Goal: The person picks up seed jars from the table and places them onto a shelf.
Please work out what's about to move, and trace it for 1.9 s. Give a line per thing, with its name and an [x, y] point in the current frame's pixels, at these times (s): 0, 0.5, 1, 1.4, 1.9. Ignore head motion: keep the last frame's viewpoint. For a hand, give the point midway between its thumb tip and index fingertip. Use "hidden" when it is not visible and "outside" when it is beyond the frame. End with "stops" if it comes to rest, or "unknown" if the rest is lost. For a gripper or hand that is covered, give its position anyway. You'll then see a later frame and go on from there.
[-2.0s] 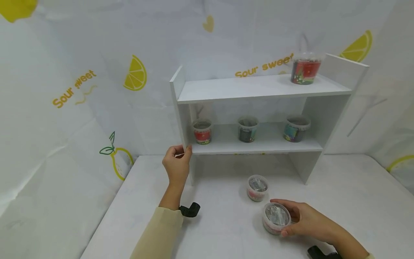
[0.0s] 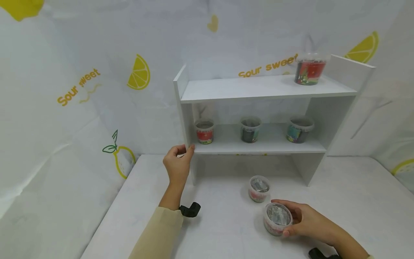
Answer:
clear seed jar with red label: [278, 219] [277, 219] [280, 215] [290, 171] [269, 74]
right hand: [283, 216] [282, 216] [285, 210] [297, 167] [276, 60]

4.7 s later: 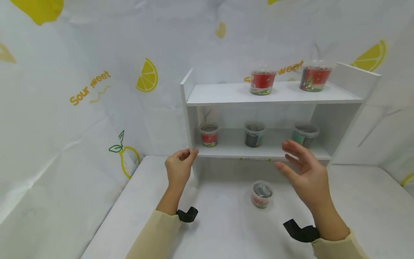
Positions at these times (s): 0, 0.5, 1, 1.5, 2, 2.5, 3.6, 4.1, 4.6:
clear seed jar with red label: [261, 194] [261, 194] [262, 193] [262, 193] [262, 194] [262, 194] [262, 186] [236, 128] [208, 78]
right hand: [288, 154] [271, 182] [269, 190] [268, 191] [268, 191] [268, 190] [268, 180] [240, 120] [209, 64]

